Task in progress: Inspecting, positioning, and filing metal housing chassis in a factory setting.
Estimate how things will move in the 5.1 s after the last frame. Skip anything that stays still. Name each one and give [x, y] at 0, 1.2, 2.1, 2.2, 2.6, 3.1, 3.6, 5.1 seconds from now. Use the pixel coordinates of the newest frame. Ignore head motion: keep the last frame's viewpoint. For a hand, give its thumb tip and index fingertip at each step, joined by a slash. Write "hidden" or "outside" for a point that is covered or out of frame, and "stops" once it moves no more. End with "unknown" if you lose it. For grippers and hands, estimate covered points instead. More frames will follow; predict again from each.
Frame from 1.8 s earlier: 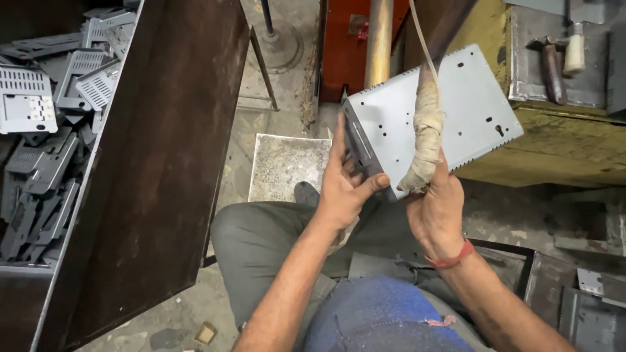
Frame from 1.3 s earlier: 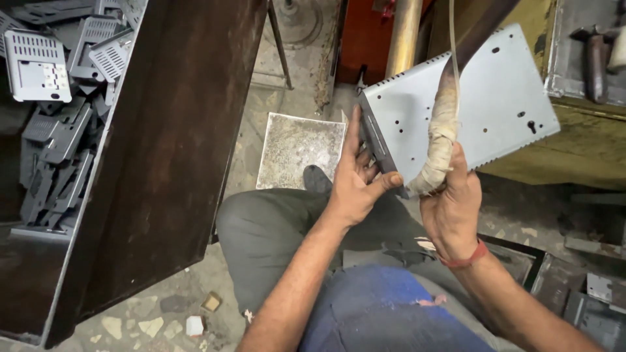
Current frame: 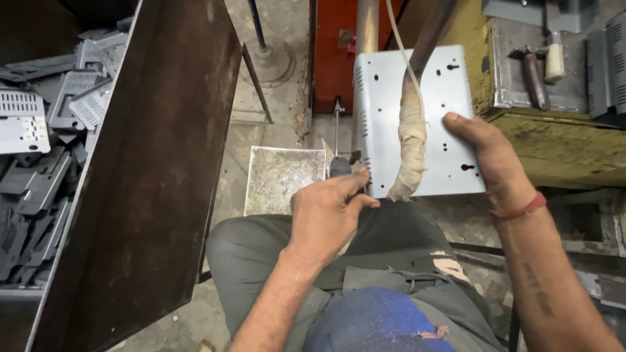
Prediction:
grey metal housing chassis: [416, 124] [400, 127] [376, 132] [385, 136] [376, 149] [386, 189] [442, 171] [443, 180]
left hand: [367, 199]/[367, 179] [337, 201]/[342, 180] [311, 201]/[307, 175] [326, 204]/[318, 170] [348, 203]/[345, 167] [377, 201]/[358, 146] [378, 216]/[376, 153] [361, 201]/[354, 164]
right hand: [455, 119]/[441, 127] [438, 133]/[425, 134] [400, 162]/[398, 162] [427, 153]/[417, 160] [406, 181]/[429, 151] [392, 226]/[392, 176] [424, 214]/[407, 171] [438, 223]/[407, 179]

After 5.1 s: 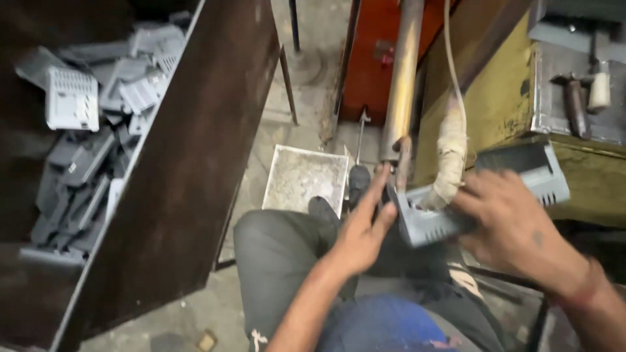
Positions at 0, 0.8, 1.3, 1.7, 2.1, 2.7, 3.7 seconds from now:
grey metal housing chassis: [479, 194] [377, 266] [356, 217] [360, 183] [360, 149] [357, 160] [351, 193]
left hand: [393, 209]/[387, 171] [379, 274]/[363, 280] [401, 230]/[384, 230] [401, 204]/[382, 203] [411, 168]/[387, 170] [406, 178]/[380, 178] [395, 203]/[374, 208]
right hand: [469, 237]/[441, 190] [491, 294]/[494, 208] [415, 279]/[424, 223] [409, 241]/[433, 205] [411, 209]/[426, 183] [418, 203]/[423, 190] [422, 217]/[430, 197]

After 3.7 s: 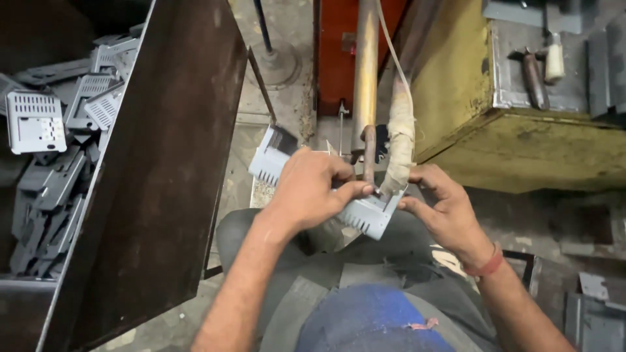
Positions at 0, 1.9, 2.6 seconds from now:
grey metal housing chassis: [325, 184] [598, 331] [464, 242]
left hand: [365, 190]/[346, 197] [376, 283]/[399, 253] [442, 258]/[438, 207]
right hand: [396, 203]/[402, 182] outside/[605, 309] [495, 271]/[489, 240]

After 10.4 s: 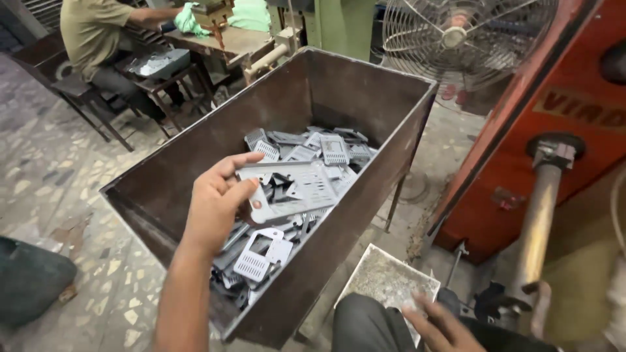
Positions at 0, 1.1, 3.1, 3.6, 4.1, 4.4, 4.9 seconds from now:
grey metal housing chassis: hidden hidden hidden [589, 337] outside outside outside
grey vented metal end plate: [289, 189] hidden outside [435, 348] outside outside outside

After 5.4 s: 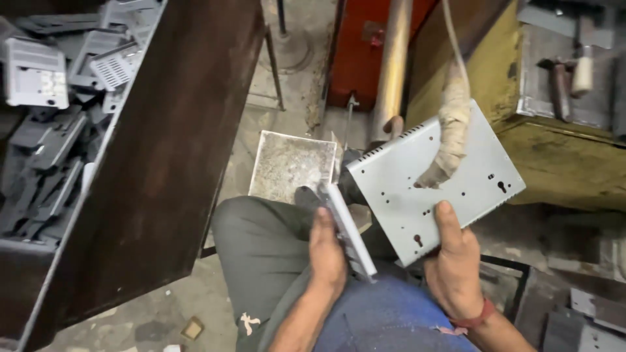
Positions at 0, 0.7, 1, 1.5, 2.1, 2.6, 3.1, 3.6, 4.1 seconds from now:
grey metal housing chassis: [435, 181] [431, 186] [434, 187] [437, 188] [438, 180] [449, 126] stops
grey vented metal end plate: [347, 232] [364, 229] [365, 225] [366, 218] [369, 213] [376, 153] [377, 148] stops
left hand: [320, 214]/[337, 205] [339, 215]/[343, 204] [341, 206]/[346, 197] [344, 200]/[365, 188] [392, 240]/[343, 177] [408, 185]/[354, 121] [405, 175]/[356, 111] stops
right hand: [447, 210]/[425, 208] [446, 211]/[424, 209] [444, 214]/[428, 210] [444, 217]/[429, 213] [448, 212]/[434, 201] [456, 150]/[442, 166] [450, 150]/[437, 149] [451, 156]/[439, 138] [456, 145]/[436, 160]

